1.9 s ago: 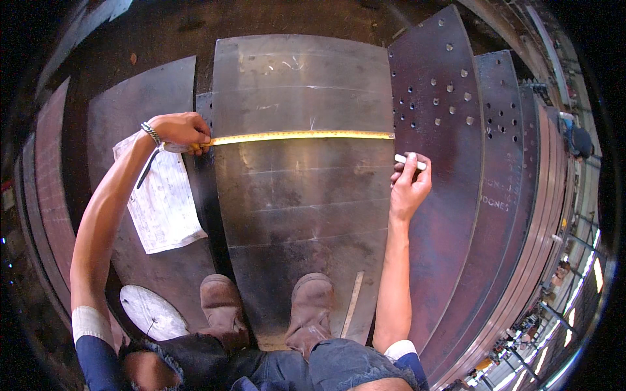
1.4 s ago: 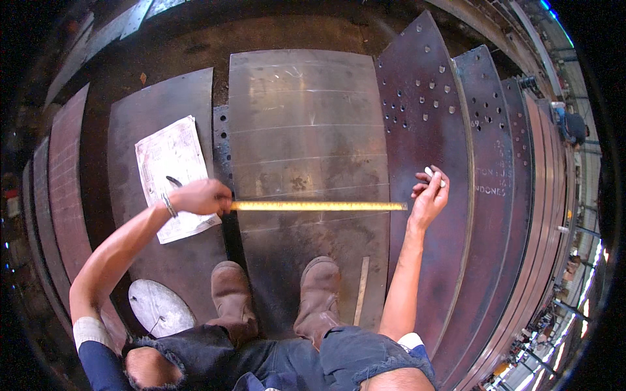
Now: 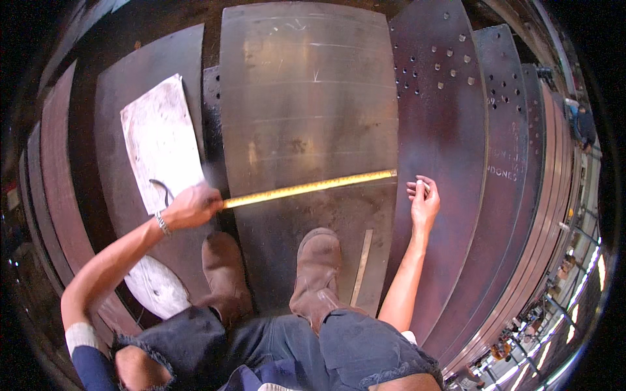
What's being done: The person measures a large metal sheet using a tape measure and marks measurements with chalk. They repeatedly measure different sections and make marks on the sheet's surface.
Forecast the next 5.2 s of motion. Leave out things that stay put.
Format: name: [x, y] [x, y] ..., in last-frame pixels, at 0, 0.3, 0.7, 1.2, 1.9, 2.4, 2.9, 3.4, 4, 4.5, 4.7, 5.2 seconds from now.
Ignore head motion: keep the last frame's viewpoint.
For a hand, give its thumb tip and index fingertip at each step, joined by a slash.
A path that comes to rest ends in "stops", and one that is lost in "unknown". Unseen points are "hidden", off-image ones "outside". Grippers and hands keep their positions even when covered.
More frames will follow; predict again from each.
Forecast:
yellow tape measure: [301, 189] [305, 203] [303, 205] [305, 198] [305, 196] [310, 194] [311, 193] [315, 191] stops
white chalk stick: [424, 185] [414, 194] [416, 197] [417, 195] [404, 194] [409, 192] hidden hidden hidden hidden hidden hidden
left hand: [219, 206]/[216, 207] [226, 208]/[222, 208] [223, 212]/[221, 211] [228, 206]/[224, 205] [232, 202]/[225, 204] [233, 203]/[223, 203] [235, 203]/[229, 201] [243, 202]/[238, 199] [241, 202]/[238, 199] stops
right hand: [421, 180]/[418, 177] [410, 184]/[407, 185] [411, 189]/[410, 188] [411, 187]/[411, 185] [395, 185]/[398, 189] [403, 181]/[403, 185] [414, 183]/[408, 183] [412, 181]/[411, 188] [411, 182]/[409, 187] stops

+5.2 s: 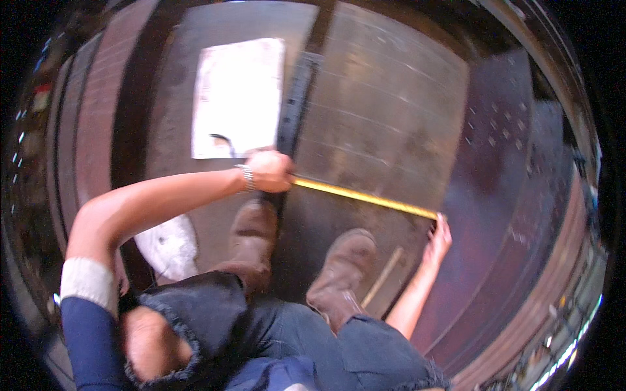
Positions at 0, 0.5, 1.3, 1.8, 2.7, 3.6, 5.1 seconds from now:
white chalk stick: hidden [438, 220] [441, 225] [442, 224] [441, 227] [442, 224] [434, 205]
right hand: [440, 216]/[439, 216] [436, 212]/[433, 217] [442, 213]/[438, 216] [443, 213]/[440, 216] [442, 216]/[438, 219] [442, 212]/[438, 215] [442, 200]/[434, 200]

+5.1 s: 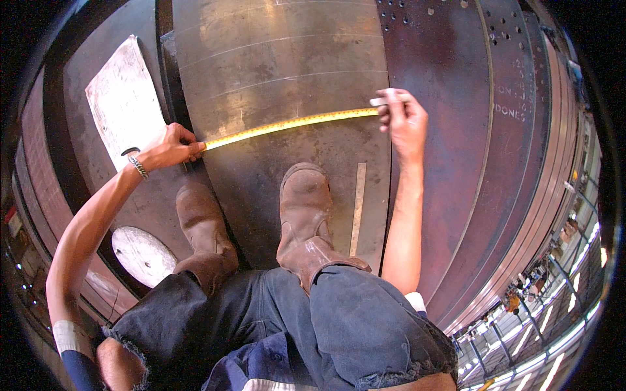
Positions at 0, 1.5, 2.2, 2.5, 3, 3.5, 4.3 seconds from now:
yellow tape measure: [295, 122] [297, 123] [298, 123] [297, 123] [298, 123] [297, 123] [272, 128]
white chalk stick: [385, 100] [340, 101] [344, 98] [342, 100] [342, 100] [372, 84] [284, 110]
right hand: [392, 91]/[383, 95] [336, 96]/[339, 101] [341, 90]/[342, 98] [337, 95]/[340, 101] [338, 92]/[342, 95] [367, 77]/[368, 79] [280, 110]/[280, 115]

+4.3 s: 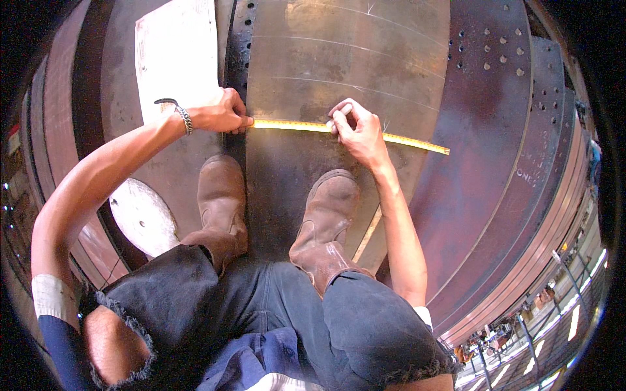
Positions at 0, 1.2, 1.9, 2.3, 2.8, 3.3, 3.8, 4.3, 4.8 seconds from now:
yellow tape measure: [321, 127] [334, 129] [312, 127] [312, 126] [312, 126] [312, 127] [325, 128] [311, 127] [313, 127]
white chalk stick: [340, 114] [356, 117] [326, 113] [328, 111] [327, 112] [325, 112] [346, 90] [329, 113] [328, 112]
right hand: [338, 113]/[335, 117] [353, 114]/[351, 119] [322, 112]/[323, 116] [324, 109]/[325, 114] [321, 111]/[326, 115] [320, 111]/[325, 114] [336, 89]/[338, 89] [324, 110]/[325, 117] [326, 104]/[330, 103]

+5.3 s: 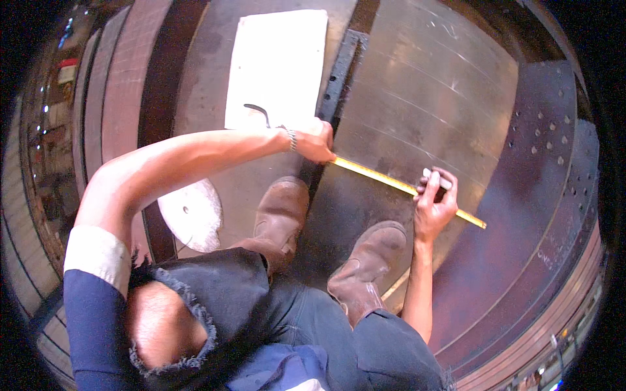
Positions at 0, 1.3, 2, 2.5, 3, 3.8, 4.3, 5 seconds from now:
yellow tape measure: [395, 183] [383, 179] [405, 187] stops
white chalk stick: [437, 179] [404, 187] [443, 189] [456, 202] [452, 201] [454, 203] [457, 204] [459, 206]
right hand: [435, 173]/[433, 169] [406, 184]/[406, 180] [443, 184]/[441, 184] [456, 198]/[451, 198] [449, 197]/[447, 198] [454, 199]/[452, 200] [457, 199]/[455, 201] [459, 201]/[457, 202]

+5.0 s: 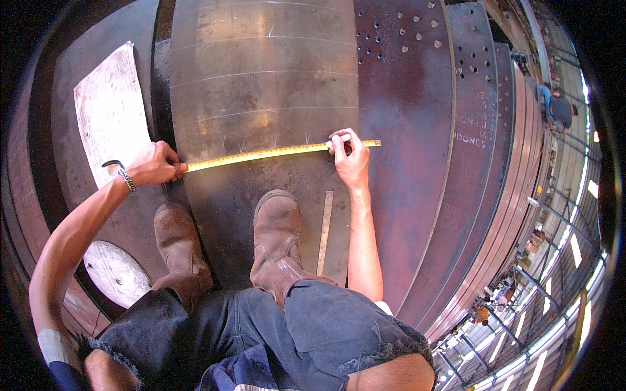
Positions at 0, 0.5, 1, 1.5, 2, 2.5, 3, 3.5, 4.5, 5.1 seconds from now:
white chalk stick: [338, 141] [341, 141] [346, 140] [347, 139] [352, 139] [355, 132] [346, 130] [347, 130] [348, 136] [368, 118]
right hand: [335, 136]/[335, 138] [339, 136]/[339, 138] [343, 135]/[343, 138] [343, 135]/[343, 137] [350, 133]/[349, 136] [352, 128]/[351, 135] [344, 128]/[345, 133] [344, 129]/[345, 133] [346, 132]/[347, 139] [366, 115]/[367, 115]

